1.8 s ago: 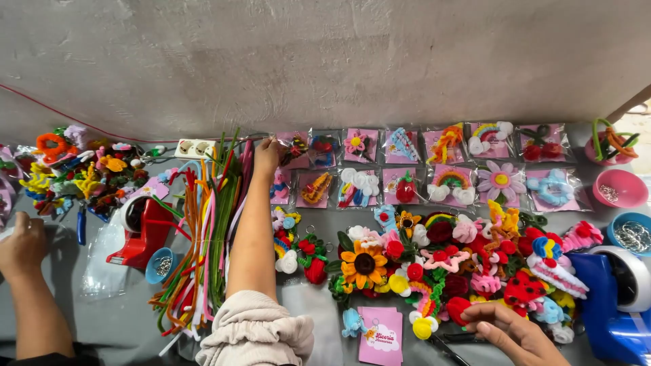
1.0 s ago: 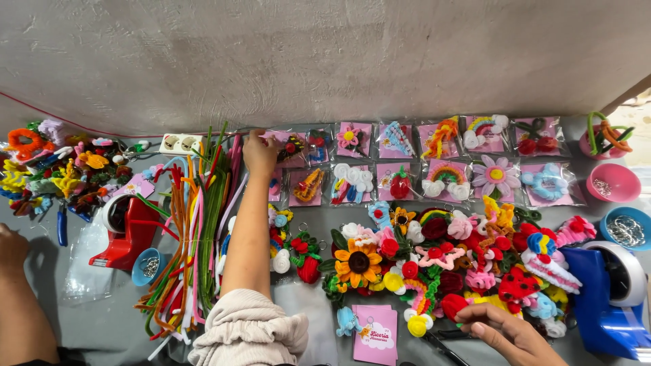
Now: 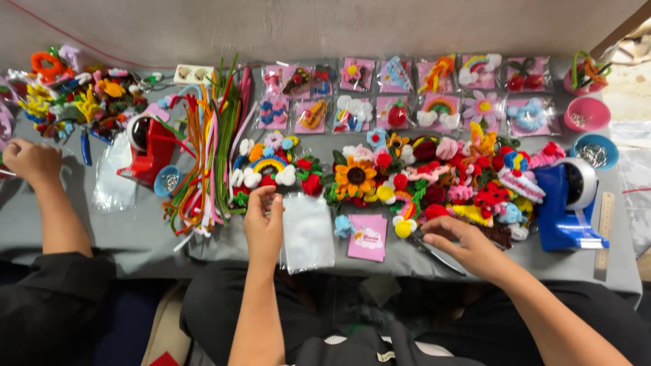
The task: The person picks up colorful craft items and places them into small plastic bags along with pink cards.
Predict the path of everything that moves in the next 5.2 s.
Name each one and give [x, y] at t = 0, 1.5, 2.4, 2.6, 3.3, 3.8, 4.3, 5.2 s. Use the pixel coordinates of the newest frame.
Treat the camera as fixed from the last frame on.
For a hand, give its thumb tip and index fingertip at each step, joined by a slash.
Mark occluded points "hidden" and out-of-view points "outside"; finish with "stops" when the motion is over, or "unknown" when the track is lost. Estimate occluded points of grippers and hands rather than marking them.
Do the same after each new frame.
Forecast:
pink logo card: [367, 238] [367, 238] [391, 223] [400, 227] [422, 178] [416, 193] [394, 228] [387, 246]
clear plastic bag: [307, 233] [307, 233] [351, 210] [366, 205] [389, 207] [392, 212] [387, 237] [379, 267]
left hand: [278, 200]/[275, 189] [295, 217]/[291, 221] [335, 187]/[341, 190] [347, 197]/[353, 200] [383, 210]/[382, 210] [382, 209]/[380, 210] [385, 214]/[384, 214] [381, 252]/[382, 251]
right hand: [428, 238]/[423, 230] [383, 244]/[401, 226] [397, 226]/[407, 227] [419, 220]/[421, 210] [456, 182]/[455, 175] [448, 192]/[446, 185] [422, 222]/[417, 215] [412, 239]/[408, 229]

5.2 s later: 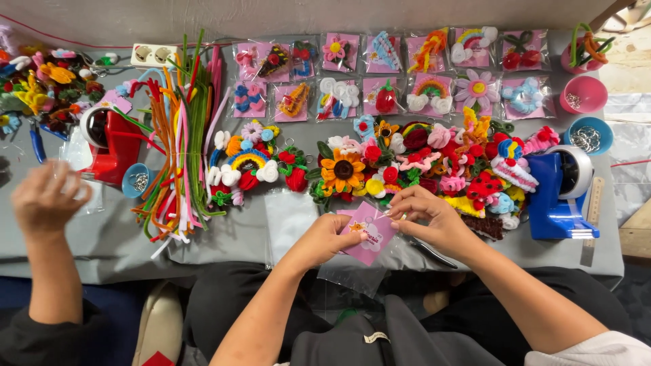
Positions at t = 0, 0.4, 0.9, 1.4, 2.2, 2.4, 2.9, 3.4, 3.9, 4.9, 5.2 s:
pink logo card: [367, 233] [371, 240] [373, 244] [366, 252] [339, 210] [336, 197] [323, 184] stops
clear plastic bag: [359, 254] [363, 260] [363, 270] [365, 255] [340, 198] [338, 186] [329, 183] stops
left hand: [361, 238]/[362, 237] [365, 246]/[365, 247] [367, 246]/[369, 246] [367, 238]/[371, 236] [333, 194]/[338, 192] [328, 182]/[330, 178] [313, 169]/[315, 164] [309, 169]/[312, 163] stops
right hand: [393, 225]/[389, 215] [396, 235]/[384, 223] [398, 237]/[385, 222] [395, 245]/[378, 234] [458, 159]/[451, 147] [457, 157]/[452, 149] [441, 139]/[438, 131] [398, 128]/[400, 125] [411, 145]/[414, 142] [482, 144]/[482, 140] [459, 171]/[455, 169]

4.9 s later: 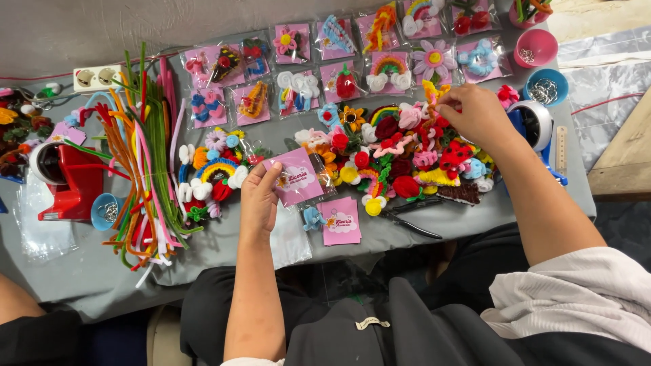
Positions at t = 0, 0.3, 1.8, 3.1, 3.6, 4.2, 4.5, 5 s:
blue and yellow heart craft: [471, 112] [471, 112] hidden [478, 84] [416, 134] [409, 155] [407, 158] [405, 161]
pink logo card: [294, 176] [294, 176] [280, 176] [319, 188] [364, 219] [365, 219] [365, 225] [359, 220]
clear plastic bag: [301, 175] [301, 175] [288, 174] [319, 182] [366, 212] [368, 210] [369, 216] [364, 210]
left hand: [278, 165]/[279, 161] [276, 166]/[277, 160] [260, 167]/[260, 163] [301, 183]/[307, 173] [362, 207]/[364, 208] [353, 204]/[364, 210] [357, 210]/[365, 216] [352, 205]/[358, 201]
right hand: [441, 111]/[440, 107] [425, 142]/[420, 140] [463, 118]/[454, 111] [487, 88]/[475, 80] [429, 137]/[424, 125] [421, 153]/[415, 141] [420, 155]/[414, 143] [417, 160]/[415, 150]

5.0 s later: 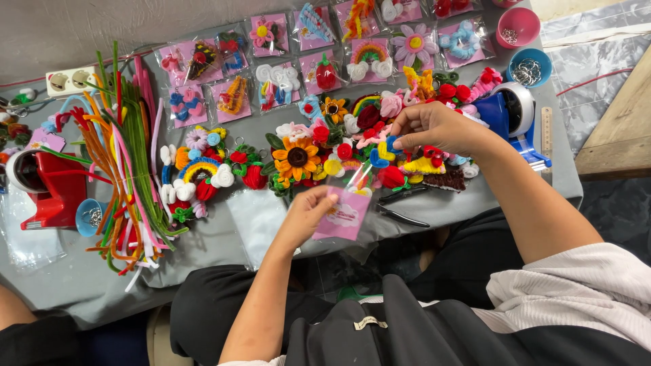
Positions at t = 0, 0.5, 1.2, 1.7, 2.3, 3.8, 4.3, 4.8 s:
blue and yellow heart craft: [384, 151] [363, 173] [337, 179] [330, 175] [335, 182] [340, 185] [344, 180] [337, 180]
pink logo card: [343, 213] [316, 192] [338, 193] [333, 190] [335, 196] [336, 196] [344, 205] [345, 204]
clear plastic bag: [347, 203] [315, 179] [337, 179] [333, 177] [335, 180] [336, 182] [341, 191] [343, 191]
left hand: [334, 199]/[341, 194] [296, 178]/[306, 164] [334, 183]/[335, 183] [326, 181]/[327, 180] [333, 184]/[333, 184] [337, 188]/[338, 186] [325, 185]/[339, 188] [327, 185]/[336, 194]
right hand: [396, 150]/[394, 139] [372, 159]/[367, 156] [354, 167]/[349, 161] [374, 216]/[385, 221] [344, 180]/[347, 182] [353, 171]/[349, 167] [356, 175]/[343, 160] [360, 177]/[351, 180]

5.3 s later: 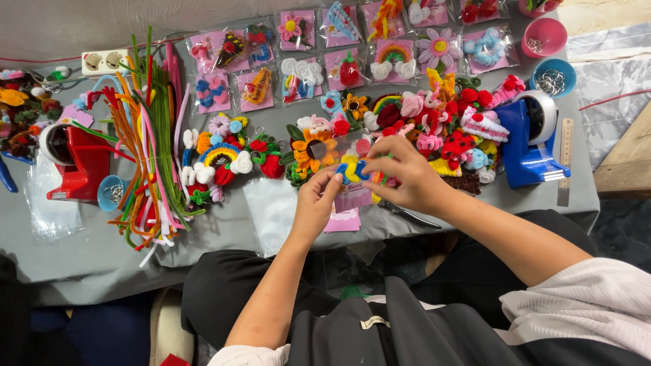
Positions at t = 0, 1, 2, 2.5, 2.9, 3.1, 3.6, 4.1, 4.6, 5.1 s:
blue and yellow heart craft: [352, 172] [343, 168] [359, 174] [392, 147] [391, 181] [391, 186] [399, 170] [389, 178] [393, 170] [408, 138]
pink logo card: [352, 192] [341, 185] [351, 191] [361, 222] [364, 225] [366, 228] [358, 229] [369, 215] [365, 203] [355, 197]
clear plastic bag: [351, 178] [340, 168] [349, 175] [364, 216] [366, 220] [369, 223] [362, 225] [372, 210] [369, 198] [360, 190]
left hand: [341, 172]/[346, 186] [330, 174]/[338, 176] [346, 181]/[353, 180] [353, 199]/[358, 188] [358, 208]/[354, 174] [362, 210]/[359, 172] [358, 206]/[363, 198] [359, 206]/[362, 204] [352, 192]/[356, 196] [345, 191]/[345, 195]
right hand: [364, 181]/[363, 169] [372, 178]/[386, 185] [376, 174]/[375, 160] [404, 140]/[400, 139] [396, 170]/[396, 173] [397, 176]/[397, 177] [404, 159]/[404, 161] [393, 169]/[392, 171] [399, 160]/[400, 163] [419, 124]/[420, 128]

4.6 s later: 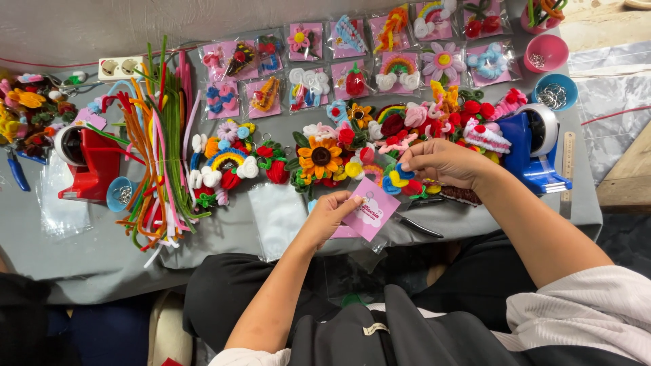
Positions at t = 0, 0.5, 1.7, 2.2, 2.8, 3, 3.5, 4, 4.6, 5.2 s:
blue and yellow heart craft: [398, 177] [413, 145] [397, 152] [379, 184] [370, 199] [368, 204] [367, 207] [369, 189] [362, 190] [360, 193]
pink logo card: [369, 209] [359, 204] [356, 201] [361, 209] [365, 224] [366, 225] [360, 222] [361, 200] [360, 201] [357, 203]
clear plastic bag: [373, 204] [364, 197] [362, 194] [369, 202] [367, 218] [368, 220] [363, 218] [367, 196] stops
left hand: [357, 198]/[360, 202] [349, 197]/[349, 201] [350, 198]/[349, 201] [355, 202]/[354, 206] [360, 208]/[363, 205] [360, 211]/[365, 205] [348, 198]/[349, 186] [332, 182]/[346, 175] stops
right hand: [404, 167]/[404, 170] [424, 133]/[425, 136] [407, 145]/[407, 140] [394, 177]/[389, 174] [385, 192]/[380, 187] [382, 195]/[375, 194] [385, 200]/[378, 196] [394, 178]/[378, 174] [387, 175]/[377, 186] [384, 188]/[375, 195]

